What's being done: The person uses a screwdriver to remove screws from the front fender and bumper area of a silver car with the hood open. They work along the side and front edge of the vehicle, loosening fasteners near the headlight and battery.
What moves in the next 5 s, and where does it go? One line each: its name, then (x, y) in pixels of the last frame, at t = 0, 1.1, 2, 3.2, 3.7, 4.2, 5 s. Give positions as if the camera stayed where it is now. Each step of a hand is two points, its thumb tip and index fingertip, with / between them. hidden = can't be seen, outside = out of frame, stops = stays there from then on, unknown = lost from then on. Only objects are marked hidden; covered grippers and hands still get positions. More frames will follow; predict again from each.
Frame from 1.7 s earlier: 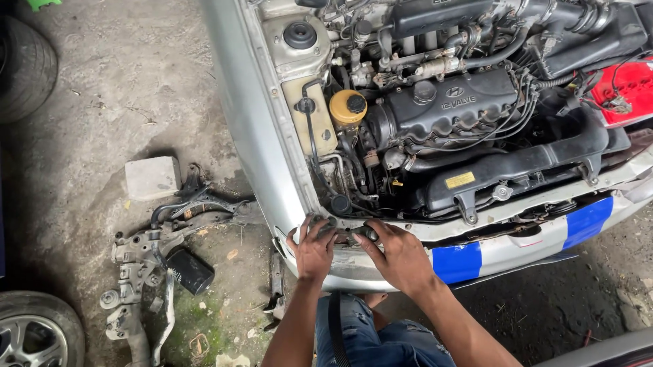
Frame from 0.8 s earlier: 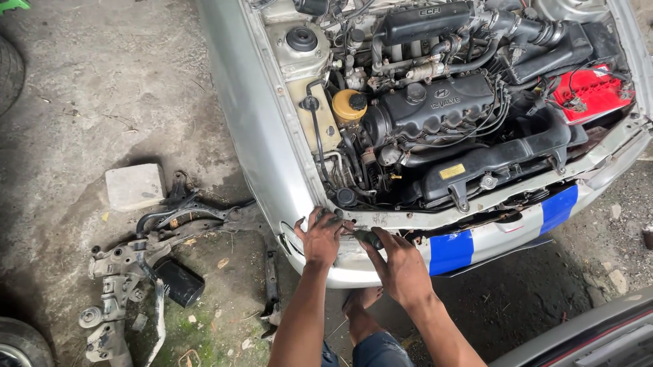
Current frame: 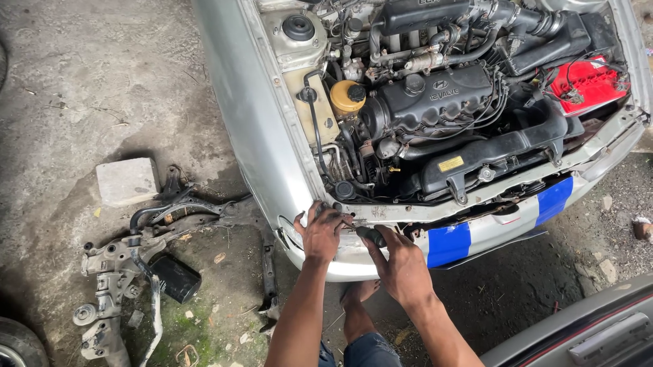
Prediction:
green-handled screwdriver: (366, 233) (354, 229) (360, 234) (394, 231) (484, 202) (481, 189) (467, 189)
left hand: (341, 231)/(346, 219) (343, 229)/(350, 229) (344, 230)/(350, 225) (358, 231)/(362, 222) (425, 216)/(423, 206) (422, 210)/(420, 202) (423, 209)/(418, 207)
right hand: (366, 243)/(375, 231) (350, 236)/(369, 224) (363, 234)/(373, 232) (387, 232)/(413, 223) (479, 208)/(484, 203) (483, 196)/(485, 189) (470, 192)/(478, 184)

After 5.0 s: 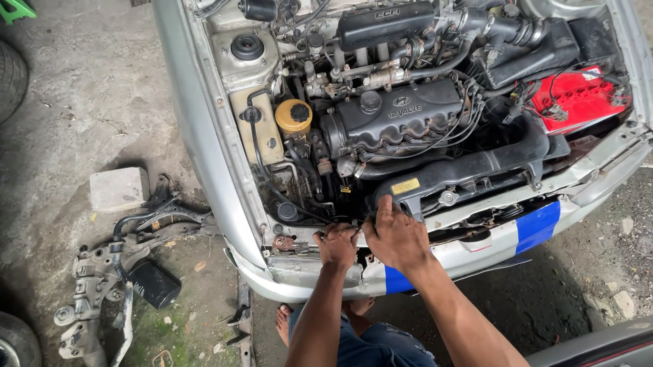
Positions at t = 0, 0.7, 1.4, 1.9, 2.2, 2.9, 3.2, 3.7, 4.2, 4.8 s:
green-handled screwdriver: (366, 225) (367, 224) (357, 226) (355, 227) (360, 227) (363, 226) (367, 225) (395, 224) (491, 228) (508, 230)
left hand: (359, 236)/(356, 233) (360, 237)/(356, 233) (360, 236)/(356, 233) (357, 238)/(357, 234) (359, 236)/(358, 227) (353, 243)/(359, 235) (351, 242)/(359, 234) (354, 239)/(357, 233) (433, 235)/(427, 229) (445, 237)/(434, 232)
right hand: (365, 230)/(383, 220) (369, 211)/(383, 209) (358, 221)/(372, 212) (357, 212)/(371, 201) (363, 210)/(373, 200) (361, 211)/(380, 219) (364, 209)/(382, 221) (390, 228)/(406, 222) (487, 229)/(493, 228) (512, 239)/(511, 225)

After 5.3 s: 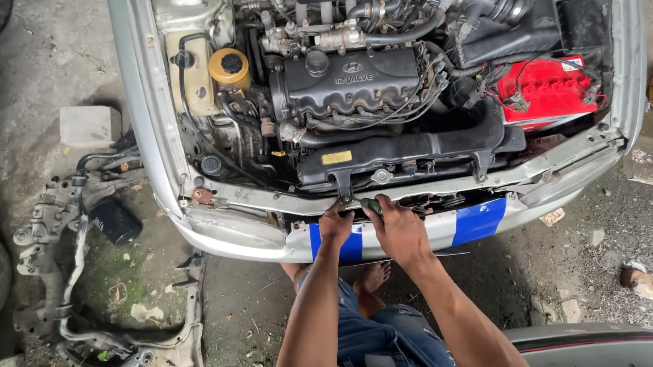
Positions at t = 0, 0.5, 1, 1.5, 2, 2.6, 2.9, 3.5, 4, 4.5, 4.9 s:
green-handled screwdriver: (368, 205) (366, 210) (360, 198) (355, 191) (360, 191) (358, 190) (356, 189) (355, 193) (354, 191) (365, 192) (474, 194)
left hand: (351, 215)/(342, 203) (350, 219)/(341, 204) (355, 204)/(348, 204) (349, 202)/(348, 201) (354, 198)/(340, 205) (350, 201)/(338, 207) (352, 199)/(340, 206) (348, 204)/(347, 203) (347, 202)/(342, 207) (351, 204)/(347, 206) (417, 199)/(415, 196)
right hand: (366, 215)/(376, 203) (364, 219)/(374, 210) (352, 202)/(376, 201) (353, 191)/(369, 182) (364, 186)/(380, 181) (357, 188)/(373, 180) (352, 189)/(370, 182) (349, 190)/(366, 188) (345, 192)/(366, 191) (355, 192)/(377, 186) (462, 192)/(470, 199)

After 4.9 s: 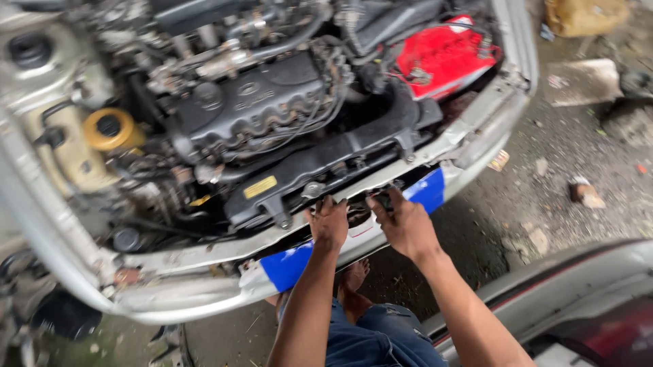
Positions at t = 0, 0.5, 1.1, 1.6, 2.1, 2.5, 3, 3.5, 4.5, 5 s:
green-handled screwdriver: (382, 200) (461, 153) (458, 149) (455, 140) (458, 134) (455, 140) (456, 135) (453, 137) (456, 134) (454, 125)
left hand: (347, 207)/(345, 204) (420, 162)/(418, 152) (416, 164)/(415, 155) (424, 157)/(417, 154) (421, 157)/(418, 154) stops
right hand: (367, 203)/(383, 203) (456, 152)/(465, 155) (455, 147)/(464, 153) (471, 134)/(473, 143) (457, 124)/(471, 135) (464, 132)/(467, 141) (455, 120)/(468, 132) (463, 128)/(470, 130) (458, 121)/(466, 131) (452, 123)/(458, 134)

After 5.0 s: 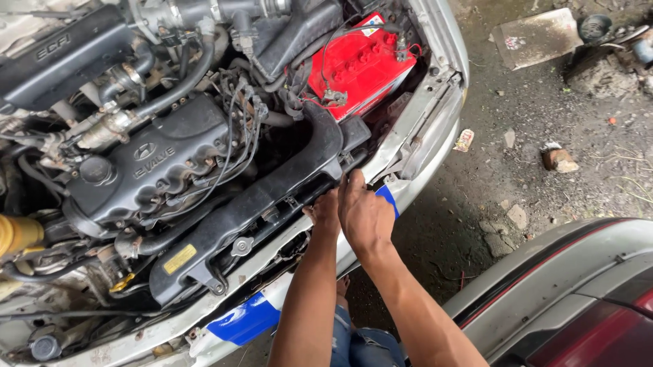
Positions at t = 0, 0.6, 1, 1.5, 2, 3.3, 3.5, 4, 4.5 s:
green-handled screwdriver: (345, 182) (386, 178) (416, 164) (546, 21) outside outside outside outside outside
left hand: (342, 193)/(342, 186) (354, 189)/(351, 179) (363, 182)/(359, 172) (455, 84)/(448, 80) (465, 42)/(457, 37) (465, 40)/(453, 33) (468, 37)/(457, 31) (469, 38)/(456, 30) (474, 33)/(459, 25)
right hand: (340, 184)/(354, 191) (382, 177)/(395, 182) (412, 166)/(423, 170) (537, 20)/(539, 25) outside outside outside outside outside

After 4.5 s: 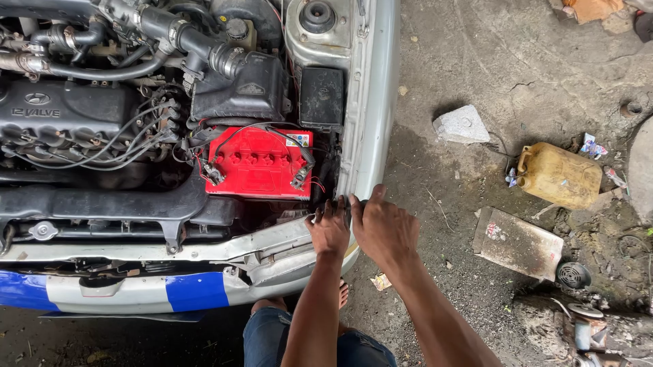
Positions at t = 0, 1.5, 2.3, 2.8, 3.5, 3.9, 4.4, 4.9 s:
right hand: (349, 202)/(371, 205) (360, 201)/(374, 214) (362, 208)/(373, 213) stops

